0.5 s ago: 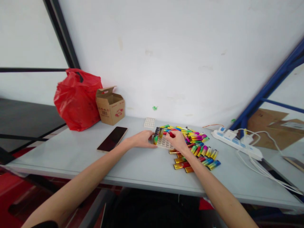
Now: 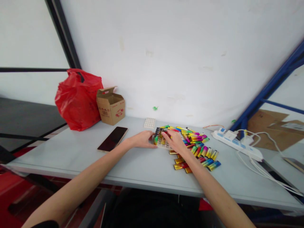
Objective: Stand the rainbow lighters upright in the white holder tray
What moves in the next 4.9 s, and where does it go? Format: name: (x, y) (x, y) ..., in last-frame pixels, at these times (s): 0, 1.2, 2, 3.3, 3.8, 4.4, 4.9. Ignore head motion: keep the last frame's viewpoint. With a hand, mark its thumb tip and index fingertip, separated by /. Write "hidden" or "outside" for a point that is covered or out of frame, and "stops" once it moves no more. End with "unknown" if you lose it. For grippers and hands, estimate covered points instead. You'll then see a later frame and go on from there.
red and gold lighter: hidden hidden (174, 133) (178, 131) (167, 139) (162, 136) (161, 137)
right hand: (162, 133)/(166, 139) (169, 130)/(168, 130) (175, 134)/(175, 133) (174, 127)/(177, 135) (164, 133)/(166, 139) (161, 138)/(164, 140) (183, 135)/(183, 133)

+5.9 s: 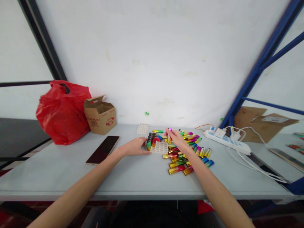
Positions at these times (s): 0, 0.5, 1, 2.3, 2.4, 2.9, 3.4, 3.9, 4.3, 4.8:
magenta and gold lighter: (170, 135) (168, 134) (162, 136) (154, 143) (154, 143) (154, 143) (154, 143) (154, 143) (154, 143) hidden
silver and gold lighter: hidden hidden hidden (172, 131) (170, 131) (169, 127) (168, 135) (167, 135) (161, 143) (154, 146)
right hand: (166, 129)/(166, 136) (162, 131)/(168, 140) (159, 135)/(160, 140) (169, 132)/(169, 133) (169, 133)/(169, 135) (167, 130)/(168, 125) (165, 126)/(166, 137) (165, 126)/(164, 137) (158, 136)/(159, 137) (153, 146)/(157, 148)

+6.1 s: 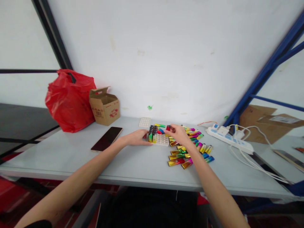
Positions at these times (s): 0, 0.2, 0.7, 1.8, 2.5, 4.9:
red and gold lighter: (170, 129) (168, 131) (169, 131) (160, 134) stops
blue and gold lighter: hidden hidden hidden hidden (171, 136) (167, 130)
right hand: (164, 130)/(168, 133) (166, 125)/(167, 132) (167, 123)/(170, 134) (159, 133)/(159, 130) (172, 138)/(170, 136) (167, 123)/(162, 131)

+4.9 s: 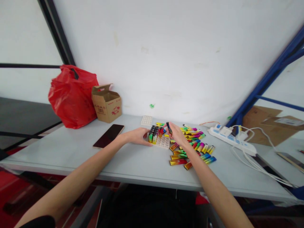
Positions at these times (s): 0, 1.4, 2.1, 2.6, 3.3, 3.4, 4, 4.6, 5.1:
blue and gold lighter: (169, 129) (161, 132) (156, 132) stops
blue and gold lighter: hidden hidden hidden (163, 128) (175, 131) (174, 128) (170, 126) (171, 129) (165, 133)
right hand: (169, 122)/(164, 130) (159, 134)/(160, 135) (167, 125)/(166, 129) (160, 131)/(157, 131) (173, 124)/(173, 123) (174, 123)/(175, 123) (169, 127)/(167, 123) (170, 123)/(173, 133) (163, 127)/(160, 132)

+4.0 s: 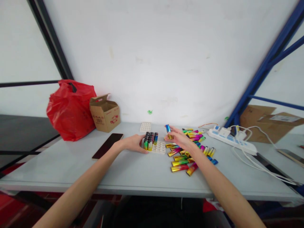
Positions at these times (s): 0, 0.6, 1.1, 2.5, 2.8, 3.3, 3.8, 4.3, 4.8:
blue and gold lighter: (169, 131) (170, 135) (164, 139) (155, 141) stops
red and gold lighter: hidden hidden hidden (169, 138) (169, 140) (170, 130) (172, 131) (169, 136) (162, 143)
right hand: (168, 133)/(166, 128) (169, 128)/(172, 138) (161, 133)/(159, 138) (174, 139)/(173, 137) (173, 141)/(173, 140) (173, 130)/(173, 130) (166, 129)/(169, 134) (164, 135)/(169, 141) (158, 139)/(162, 144)

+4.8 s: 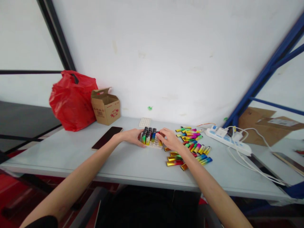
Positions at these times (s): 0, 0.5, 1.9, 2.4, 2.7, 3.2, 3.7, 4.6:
red and gold lighter: (160, 138) (152, 139) (152, 139) (152, 139) (152, 139) (152, 139) hidden hidden
green and gold lighter: hidden hidden (173, 129) (170, 128) (166, 129) (155, 141) (152, 141) (152, 141)
right hand: (156, 134)/(159, 139) (151, 139)/(154, 140) (173, 121)/(170, 123) (169, 123)/(171, 132) (166, 123)/(163, 132) (155, 137)/(159, 139) (155, 138)/(161, 143) (175, 125)/(175, 126)

